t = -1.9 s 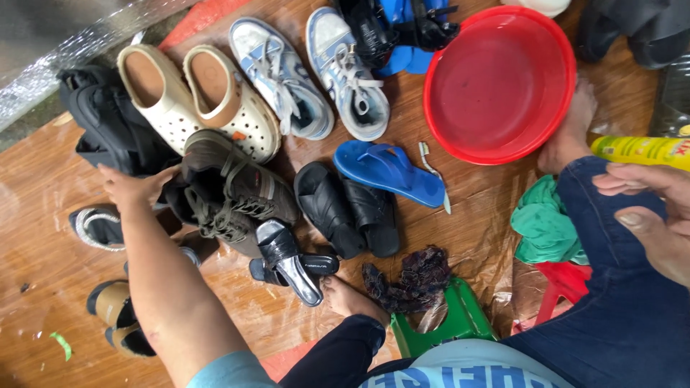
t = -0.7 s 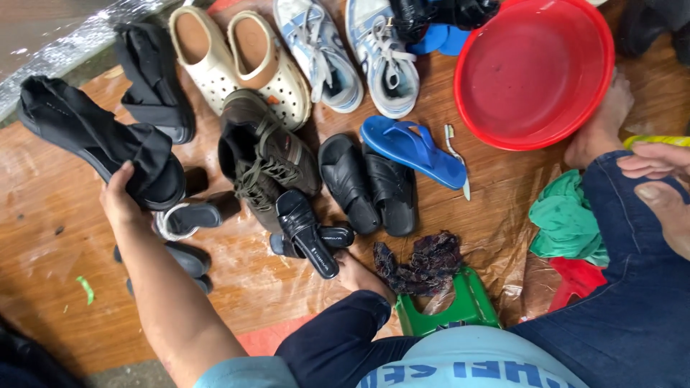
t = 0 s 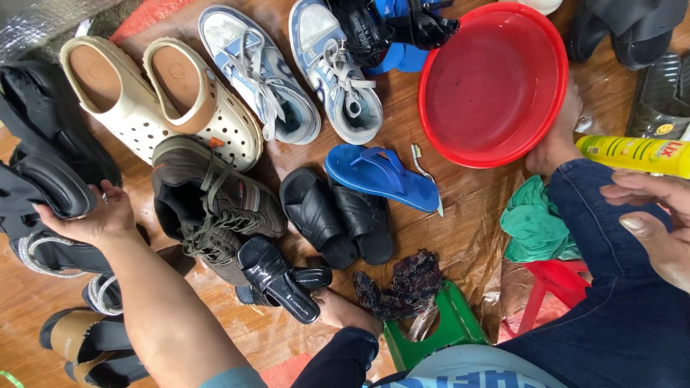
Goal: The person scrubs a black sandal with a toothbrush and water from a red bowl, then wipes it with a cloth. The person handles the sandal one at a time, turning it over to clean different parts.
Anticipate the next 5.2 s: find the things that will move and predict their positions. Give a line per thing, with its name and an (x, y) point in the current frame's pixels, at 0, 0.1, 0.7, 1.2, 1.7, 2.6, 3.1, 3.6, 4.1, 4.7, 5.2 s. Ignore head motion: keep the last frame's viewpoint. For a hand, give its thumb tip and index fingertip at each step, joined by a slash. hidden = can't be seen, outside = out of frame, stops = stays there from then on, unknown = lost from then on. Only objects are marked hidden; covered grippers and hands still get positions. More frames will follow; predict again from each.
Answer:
black strappy sandal: (38, 192) (42, 186) (46, 171) (2, 249) (189, 354) outside (338, 319) (355, 283) (363, 285) (363, 313) (360, 315)
black strappy sandal: (54, 119) (54, 119) (54, 119) (107, 205) (267, 285) hidden hidden hidden hidden (372, 361) (367, 354)
white toothbrush: (428, 179) (428, 179) (428, 179) (428, 179) (428, 179) (428, 179) (428, 179) (417, 175) (481, 116) (473, 147) (401, 386)
left hand: (43, 206)/(67, 184) (45, 197)/(66, 179) (54, 182)/(69, 164) (28, 245)/(46, 222) (199, 361)/(187, 330) (296, 382)/(292, 350) (353, 332)/(338, 312) (366, 314)/(338, 296) (367, 317)/(336, 295) (358, 337)/(316, 306) (356, 337)/(318, 306)
right hand: (622, 216)/(619, 178) (624, 216)/(622, 178) (622, 216)/(620, 177) (604, 218)/(607, 187) (560, 258)/(558, 228) (404, 216)/(413, 200) (414, 209)/(419, 191) (423, 186)/(428, 178) (463, 132)/(468, 127) (487, 149)/(484, 140) (438, 312)/(401, 305)

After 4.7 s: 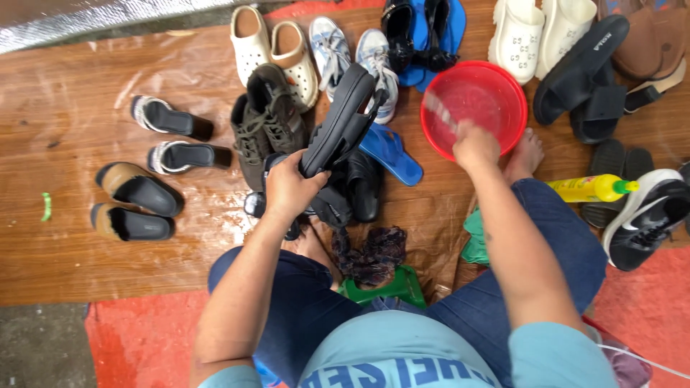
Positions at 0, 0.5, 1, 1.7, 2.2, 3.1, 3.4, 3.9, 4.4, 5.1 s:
black strappy sandal: (340, 124) (338, 121) (339, 163) (338, 171) stops
black strappy sandal: (329, 205) (327, 202) (299, 177) stops
white toothbrush: (444, 115) (344, 155) (400, 146) (408, 134) (413, 144) (320, 181) (333, 168) (331, 181) (349, 178) (396, 129)
blue flip-flop: (265, 374) (265, 374) (265, 374) (265, 374) (258, 368) (205, 249) (247, 230) (259, 212) (216, 205) (220, 277)
left hand: (327, 174)/(310, 153) (326, 174)/(311, 154) (343, 178)/(323, 176) (259, 321)/(240, 325) (269, 339)/(297, 371) (263, 236)/(196, 186) (281, 232)/(219, 172) (279, 231)/(218, 170) (240, 226)/(177, 199) (236, 242)/(215, 245)
right hand: (459, 136)/(460, 137) (385, 180)/(362, 160) (422, 174)/(417, 156) (431, 162)/(429, 149) (433, 171)/(429, 160) (371, 187)/(357, 173) (383, 180)/(366, 165) (376, 191)/(361, 177) (386, 192)/(374, 178) (424, 162)/(418, 148)

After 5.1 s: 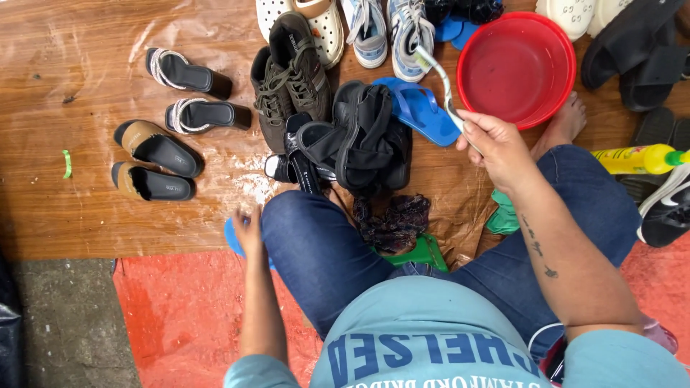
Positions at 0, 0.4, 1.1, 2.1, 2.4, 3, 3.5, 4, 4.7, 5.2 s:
black strappy sandal: (363, 135) (363, 135) (363, 122) (360, 117) (364, 120) (353, 120) (362, 116) (371, 127) (444, 96) (439, 99)
white toothbrush: (444, 86) (466, 73) (516, 61) (420, 89) (395, 132) (404, 108) (417, 94) (395, 116) (583, 35) (587, 27)
left hand: (257, 205)/(235, 208) (315, 219)/(318, 183) (369, 149)/(350, 129) (325, 107)/(368, 103) (283, 116)/(366, 103) (274, 133)/(368, 110) (332, 121)/(369, 107) (349, 130)/(369, 117) (379, 132)/(362, 100) (412, 142)/(396, 121)
right hand: (466, 126)/(459, 111) (479, 114)/(472, 100) (520, 110)/(512, 91) (449, 119)/(444, 102) (431, 155)/(420, 143) (437, 132)/(428, 117) (444, 123)/(435, 109) (431, 137)/(425, 134) (514, 57)/(517, 58) (538, 70)/(564, 36)

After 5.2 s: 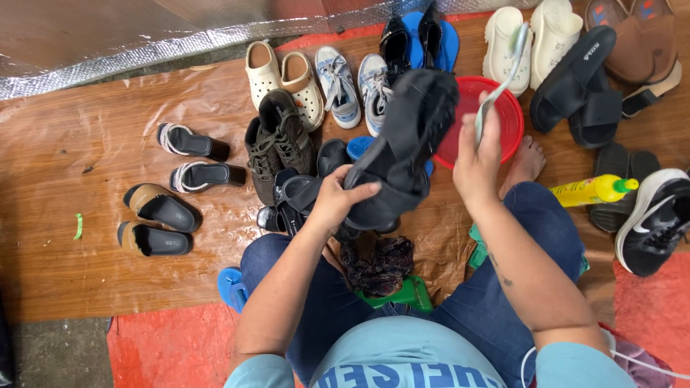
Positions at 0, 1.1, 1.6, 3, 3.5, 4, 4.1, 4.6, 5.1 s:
black strappy sandal: (401, 149) (342, 116) (300, 106) (300, 110) (344, 120) (337, 122) (339, 123) (358, 135) (364, 135)
white toothbrush: (500, 86) (382, 134) (378, 141) (379, 140) (379, 141) (402, 119) (366, 174) (371, 157) (360, 164)
left hand: (378, 186)/(367, 170) (337, 162)/(323, 158) (294, 158)/(305, 162) (310, 151)/(306, 159) (332, 166)/(317, 157) (322, 171)/(309, 159) (323, 174)/(309, 159) (333, 187)/(321, 170) (338, 188)/(326, 170)
right hand: (471, 120)/(486, 94) (409, 169)/(399, 143) (397, 179)/(388, 151) (398, 175)/(391, 152) (410, 160)/(402, 143) (430, 153)/(419, 131) (403, 188)/(387, 175) (401, 179)/(388, 163) (398, 184)/(383, 168)

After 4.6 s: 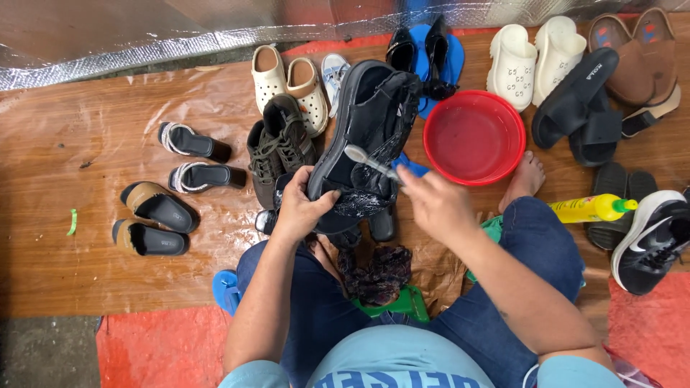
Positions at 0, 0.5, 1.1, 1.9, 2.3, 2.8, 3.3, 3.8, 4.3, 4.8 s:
black strappy sandal: (364, 142) (371, 142) (369, 142) (350, 136) (346, 135) (342, 129) (358, 136) (370, 136) (353, 132) (307, 123)
white toothbrush: (376, 165) (365, 172) (384, 147) (372, 169) (376, 154) (370, 166) (390, 137) (360, 171) (391, 135) (394, 157)
left hand: (336, 193)/(326, 176) (342, 194)/(330, 176) (340, 191)/(330, 174) (325, 181)/(315, 168) (325, 184)/(313, 169) (327, 176)/(316, 165) (339, 188)/(326, 173) (344, 191)/(330, 174) (330, 184)/(316, 169) (296, 161)/(296, 164)
right hand: (405, 189)/(394, 172) (402, 194)/(388, 177) (418, 175)/(404, 159) (402, 197)/(388, 180) (406, 182)/(396, 164) (395, 196)/(383, 178) (414, 160)/(406, 141) (393, 195)/(379, 184) (416, 168)/(408, 147) (407, 176)/(400, 157)

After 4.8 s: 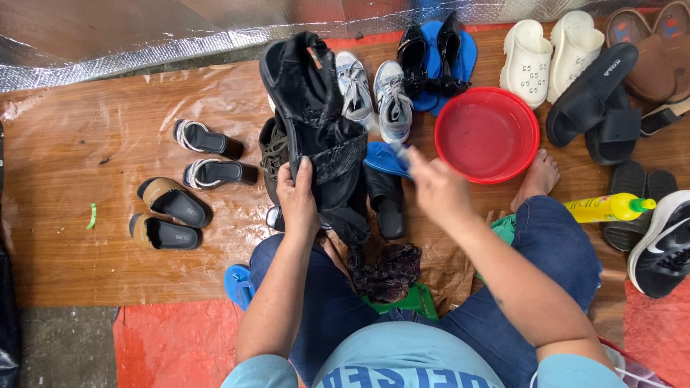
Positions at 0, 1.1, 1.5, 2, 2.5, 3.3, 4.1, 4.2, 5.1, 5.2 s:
black strappy sandal: (315, 121) (362, 124) (357, 126) (390, 172) (363, 196) (362, 199) (355, 187) (358, 188) (369, 189) (361, 186)
white toothbrush: (401, 154) (418, 177) (509, 107) (430, 178) (388, 146) (404, 132) (476, 171) (470, 152) (381, 146) (375, 164)
left hand: (304, 159)/(304, 162) (344, 177)/(331, 167) (338, 182)/(326, 168) (361, 193)/(351, 150) (357, 168)/(334, 156) (355, 172)/(330, 161) (327, 168)/(319, 159) (331, 169)/(324, 159) (345, 159)/(335, 150) (336, 151)/(328, 144)
right hand: (414, 173)/(407, 153) (452, 194)/(438, 176) (505, 136)/(509, 119) (397, 204)/(400, 165) (414, 175)/(399, 159) (425, 166)/(407, 146) (473, 179)/(474, 179) (473, 160)/(475, 157) (410, 180)/(399, 163) (406, 192)/(395, 177)

